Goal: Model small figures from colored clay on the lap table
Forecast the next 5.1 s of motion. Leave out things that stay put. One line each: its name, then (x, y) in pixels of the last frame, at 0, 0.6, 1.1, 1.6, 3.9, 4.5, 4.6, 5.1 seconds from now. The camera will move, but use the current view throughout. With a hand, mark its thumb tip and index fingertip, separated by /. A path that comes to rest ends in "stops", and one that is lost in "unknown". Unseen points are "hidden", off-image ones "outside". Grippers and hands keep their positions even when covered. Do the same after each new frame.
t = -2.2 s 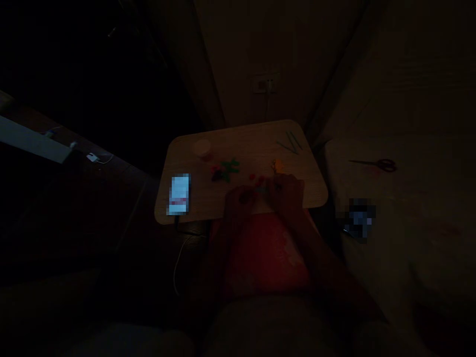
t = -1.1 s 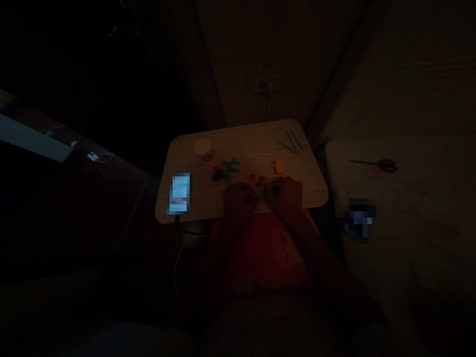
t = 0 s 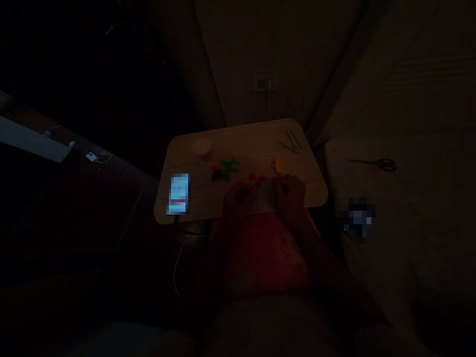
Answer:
teal modeling tool: (269, 186) (271, 186) (267, 189) (261, 194) (256, 195) (256, 194) stops
right hand: (275, 178)/(276, 191) (276, 178)/(279, 193) (274, 180)/(275, 193) (268, 184)/(270, 192) (261, 182)/(265, 189) (266, 181)/(266, 190) stops

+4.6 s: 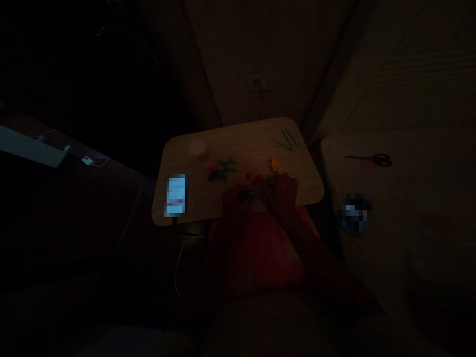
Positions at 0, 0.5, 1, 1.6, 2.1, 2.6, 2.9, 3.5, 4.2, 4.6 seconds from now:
teal modeling tool: (255, 193) (257, 192) (253, 193) (256, 194) (260, 187) (257, 190) (253, 193) (254, 193) (268, 184) (279, 183)
left hand: (250, 197)/(251, 192) (253, 197)/(249, 189) (252, 198)/(248, 189) (253, 197)/(248, 189) (252, 193)/(245, 187) (255, 195)/(246, 189) (257, 196)/(246, 190) (257, 196)/(247, 190) (245, 186)/(238, 190) (250, 183)/(247, 182)
right hand: (263, 180)/(264, 188) (263, 179)/(265, 187) (260, 181)/(263, 188) (263, 181)/(265, 187) (268, 178)/(267, 187) (265, 179)/(264, 188) (262, 179)/(263, 189) (262, 180)/(263, 189) (274, 174)/(277, 189) (288, 171)/(283, 183)

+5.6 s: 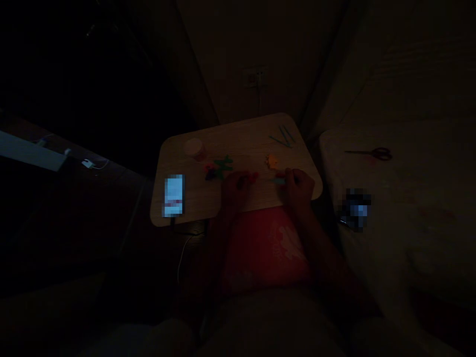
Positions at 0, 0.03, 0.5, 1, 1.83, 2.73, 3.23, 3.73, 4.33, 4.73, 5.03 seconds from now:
teal modeling tool: (280, 181) (280, 181) (281, 181) (253, 194) (260, 190) stops
small red clay piece: (246, 177) (246, 177) (246, 177) (243, 176) (255, 163) (258, 161) (263, 158) (258, 164) stops
small red clay piece: (255, 176) (255, 176) (255, 176) (255, 176) (255, 176) (255, 176) (255, 176) (255, 176) (260, 169) (261, 170) (264, 172)
left hand: (250, 179)/(250, 176) (250, 179)/(250, 176) (252, 180)/(252, 178) (247, 177)/(245, 175) (258, 163)/(255, 161) (261, 162)/(252, 164) (243, 165)/(241, 162) (246, 174)/(245, 172) (261, 172)/(258, 171) (254, 175)/(253, 172) (252, 181)/(249, 178)
right hand: (288, 169)/(280, 178) (288, 169)/(280, 177) (287, 170)/(280, 177) (259, 182)/(262, 186) (266, 161)/(270, 156) (262, 162)/(267, 155) (270, 158)/(273, 155) (271, 155)/(274, 151) (263, 170)/(263, 167) (267, 168)/(267, 169) (268, 174)/(266, 173)

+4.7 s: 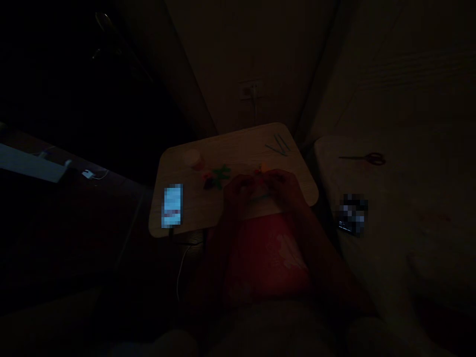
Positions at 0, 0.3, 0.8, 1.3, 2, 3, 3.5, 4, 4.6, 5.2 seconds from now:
small red clay piece: (258, 178) (262, 180) (267, 177) (272, 173) (273, 174) (272, 171) (265, 168) stops
left hand: (252, 184)/(251, 180) (250, 189)/(248, 186) (258, 188)/(257, 185) (261, 176)/(256, 169) (268, 171)/(265, 165) (266, 171)/(263, 165) (247, 167)/(247, 164) (255, 186)/(255, 184) (249, 188)/(252, 184) (246, 189)/(250, 185)
right hand: (264, 177)/(264, 177) (266, 182)/(263, 181) (255, 186)/(253, 184) (279, 171)/(278, 171) (277, 168)/(278, 171) (278, 167)/(277, 169) (285, 171)/(282, 173) (261, 186)/(260, 184) (269, 178)/(263, 175) (261, 182)/(265, 185)

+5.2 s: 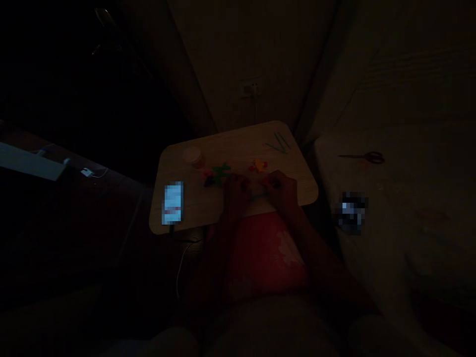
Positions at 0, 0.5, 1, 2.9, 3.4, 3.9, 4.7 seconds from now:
red clay strip: (266, 183) (269, 177) (270, 178) (272, 181) hidden hidden (256, 187)
left hand: (246, 186)/(250, 183) (246, 186)/(250, 182) (246, 184)/(248, 178) (255, 187)/(253, 185) (248, 181)/(248, 181) (251, 183)/(251, 183) (256, 188)/(255, 182)
right hand: (261, 179)/(266, 183) (272, 174)/(264, 172) (268, 175)/(263, 172) (273, 190)/(272, 180) (264, 195)/(260, 190) (264, 190)/(263, 189) (266, 183)/(266, 183)

